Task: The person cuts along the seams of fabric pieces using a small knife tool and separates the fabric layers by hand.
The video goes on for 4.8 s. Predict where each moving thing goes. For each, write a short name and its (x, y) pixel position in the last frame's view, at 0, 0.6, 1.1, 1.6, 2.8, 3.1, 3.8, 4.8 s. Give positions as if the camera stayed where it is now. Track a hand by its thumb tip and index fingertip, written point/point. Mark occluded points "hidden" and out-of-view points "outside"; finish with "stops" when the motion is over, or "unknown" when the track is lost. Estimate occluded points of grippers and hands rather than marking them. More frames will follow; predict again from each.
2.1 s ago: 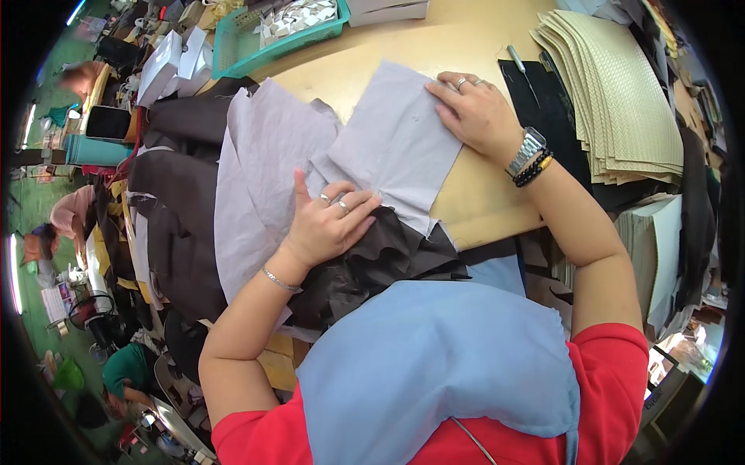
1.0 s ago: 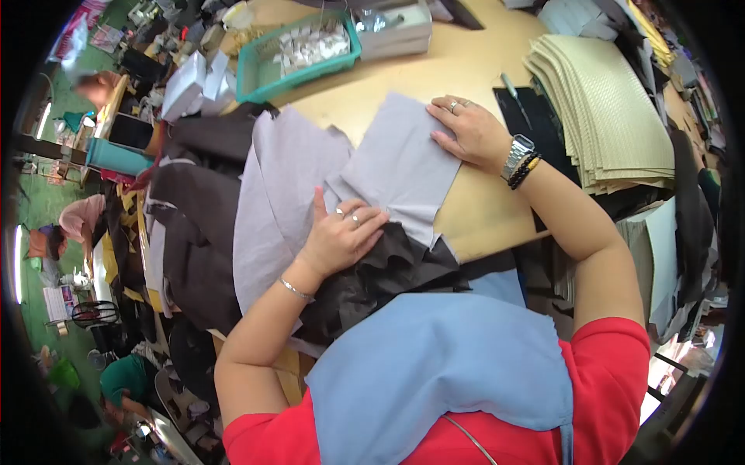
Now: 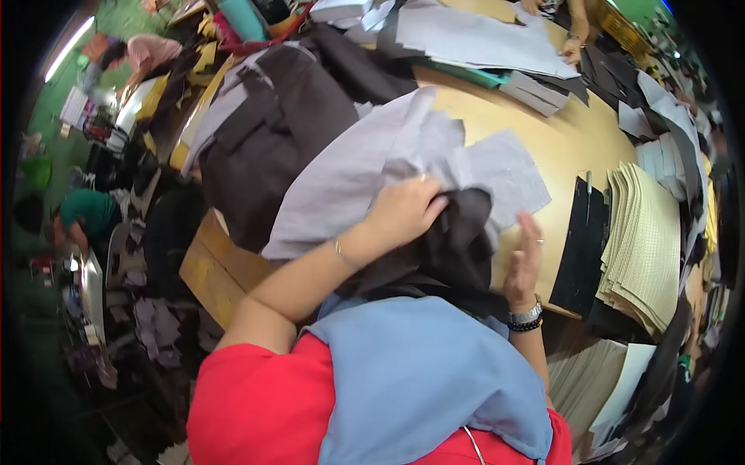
lilac and dark brown sewn fabric piece: (402, 198) (417, 184) (432, 210) (434, 195) (688, 332) (678, 347) (685, 350) (654, 371)
lilac and dark brown sewn fabric piece: (361, 67) (361, 67) (361, 67) (361, 67) (361, 67) (361, 67) (388, 117) (462, 138)
left hand: (440, 205)/(434, 195) (397, 54)/(397, 59) (401, 282)/(421, 236) (327, 163)/(343, 176) (449, 226)/(460, 191) (461, 235)/(472, 213) (374, 158)/(375, 144) (354, 149)/(361, 104)
right hand: (512, 247)/(521, 211) (488, 248)/(511, 213) (538, 194)/(546, 180) (524, 202)/(528, 203) (696, 329)/(703, 326) (654, 336)/(661, 338) (676, 317)/(691, 308) (570, 199)/(590, 176)

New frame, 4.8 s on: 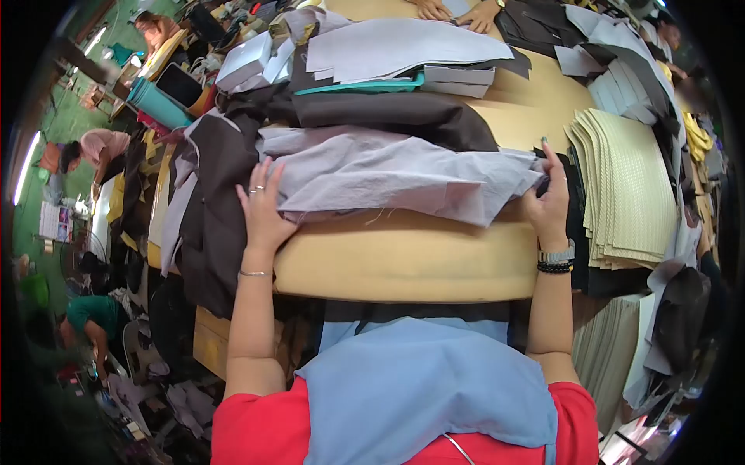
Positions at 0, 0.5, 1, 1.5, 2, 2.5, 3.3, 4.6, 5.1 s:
lilac and dark brown sewn fabric piece: (390, 163) (408, 185) (365, 161) (350, 180) (350, 187) (377, 193) (353, 200) (147, 228) (349, 179)
left hand: (296, 209)/(285, 165) (242, 184)/(235, 158) (161, 126)/(147, 102) (393, 258)/(387, 205) (373, 252)/(367, 228) (431, 249)/(432, 237) (318, 141)/(307, 124) (97, 46)/(98, 36) (415, 191)/(400, 145)
right hand: (528, 179)/(542, 148) (562, 171)/(573, 173) (555, 133)/(555, 119) (468, 222)/(471, 199) (463, 229)/(474, 203) (506, 213)/(520, 189) (462, 156)/(463, 140) (325, 373)/(345, 375) (468, 222)/(473, 221)

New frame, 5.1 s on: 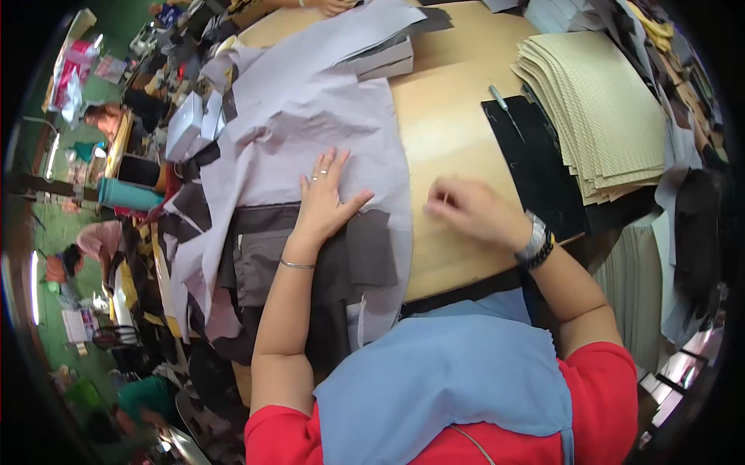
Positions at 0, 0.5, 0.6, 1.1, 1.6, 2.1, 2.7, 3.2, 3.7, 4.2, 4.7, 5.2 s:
lilac and dark brown sewn fabric piece: (309, 203) (278, 238) (281, 239) (288, 238) (287, 229) (296, 218) (296, 217) (293, 219) (295, 222) (301, 222) (309, 215) (306, 220)
small knife with gray-green handle: (504, 107) (504, 107) (504, 107) (504, 107) (504, 107) (504, 107) (502, 101) (415, 182) (439, 172) (463, 174) (504, 141) (489, 139)
left hand: (371, 193)/(344, 152) (311, 164)/(278, 153) (309, 165)/(278, 153) (337, 210)/(310, 171) (400, 240)/(377, 204) (365, 208)/(354, 179) (393, 194)/(376, 176) (391, 192)/(392, 180) (310, 172)/(324, 188) (395, 211)/(390, 180) (402, 218)/(390, 170) (404, 231)/(393, 174)
right hand: (429, 208)/(437, 203) (390, 245)/(407, 228) (402, 234)/(417, 221) (419, 187)/(422, 156) (427, 166)/(423, 160) (461, 126)/(463, 121) (504, 112)/(516, 110) (402, 177)/(383, 169) (435, 173)/(435, 179) (451, 171)/(457, 171) (479, 136)/(500, 135) (470, 130)/(458, 122)

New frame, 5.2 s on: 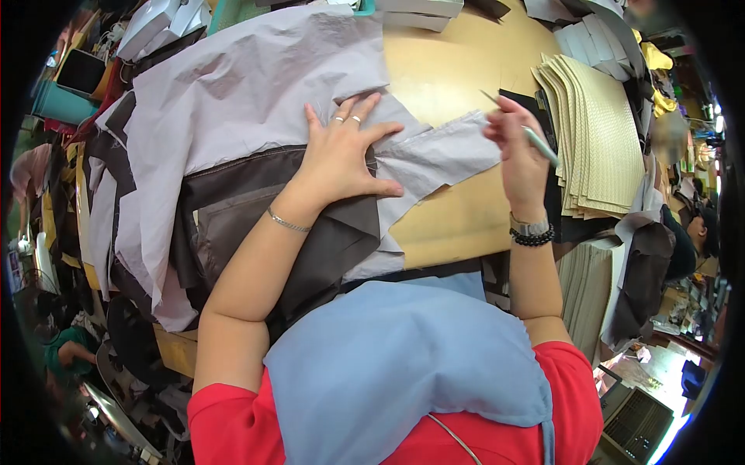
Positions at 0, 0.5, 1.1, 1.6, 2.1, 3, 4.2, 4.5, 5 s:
lilac and dark brown sewn fabric piece: (279, 157) (277, 151) (282, 146) (288, 151) (288, 147) (287, 149) (317, 141) stops
small knife with gray-green handle: (526, 133) (511, 124) (539, 160) (543, 177) (544, 172) (578, 174) (566, 153) (558, 107) (541, 102)
left hand: (393, 194)/(397, 127) (394, 204)/(396, 123) (427, 162)/(433, 132) (430, 176)/(437, 147) (429, 181)/(444, 158) (460, 142)/(468, 143) (473, 137)/(477, 96) (470, 140)/(474, 99) (473, 140)/(471, 108)
right hand: (511, 116)/(494, 102) (488, 118)/(480, 110) (505, 147)/(519, 156) (519, 161)/(520, 165) (507, 155)/(513, 136) (518, 143)/(540, 144) (550, 133)/(533, 121) (522, 92)/(517, 79) (499, 107)/(502, 100)

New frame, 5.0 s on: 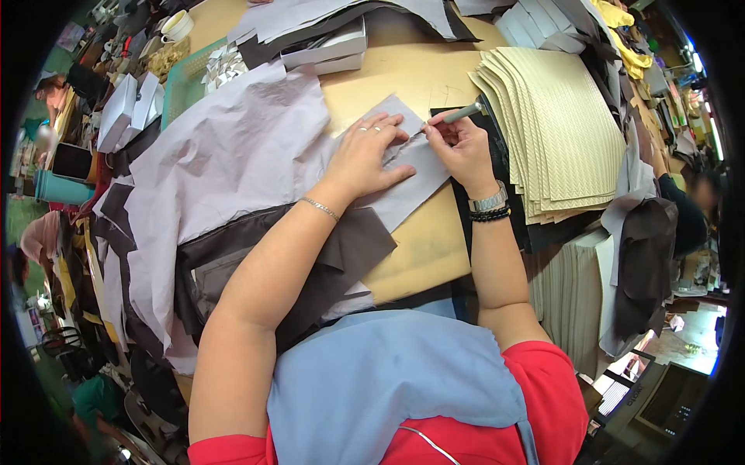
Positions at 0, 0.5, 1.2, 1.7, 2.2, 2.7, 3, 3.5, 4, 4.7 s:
small knife with gray-green handle: (448, 119) (444, 118) (440, 117) (464, 111) (446, 118) (431, 124) (435, 126) (427, 141) (436, 135) (434, 136)
left hand: (409, 171)/(402, 139) (409, 172)/(402, 139) (409, 171)/(408, 140) (410, 172)/(407, 135) (410, 174)/(406, 126) (410, 176)/(407, 126) (404, 187)/(409, 133) (402, 196)/(409, 135) (377, 208)/(370, 149) (378, 209)/(370, 148)
right hand: (427, 130)/(429, 122) (425, 131)/(428, 124) (429, 126)/(432, 119) (447, 116)/(448, 112) (424, 131)/(427, 122) (414, 139)/(416, 131) (421, 132)/(419, 129) (412, 147)/(412, 143) (424, 137)/(425, 133) (419, 140)/(423, 136)

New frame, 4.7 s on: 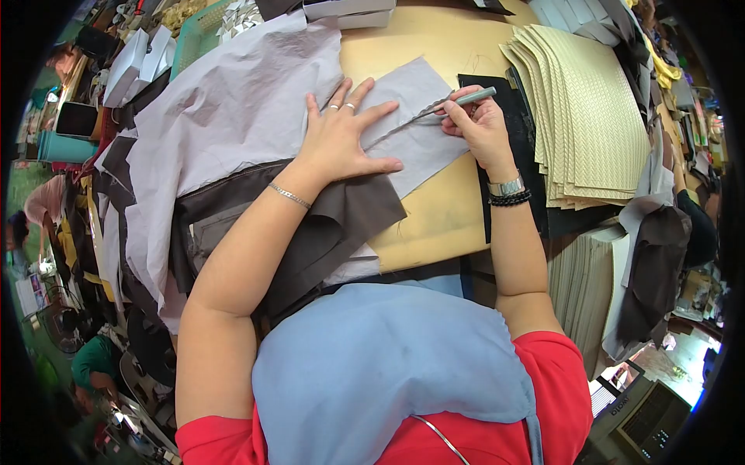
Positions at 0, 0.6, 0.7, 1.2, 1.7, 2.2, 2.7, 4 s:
small knife with gray-green handle: (461, 101) (460, 101) (457, 102) (437, 114) (439, 122) (443, 112) stops
right hand: (445, 103)/(450, 100) (444, 104)/(449, 100) (441, 104)/(446, 101) (420, 117)/(425, 114) (430, 121)/(432, 119) (426, 115)/(432, 113) stops

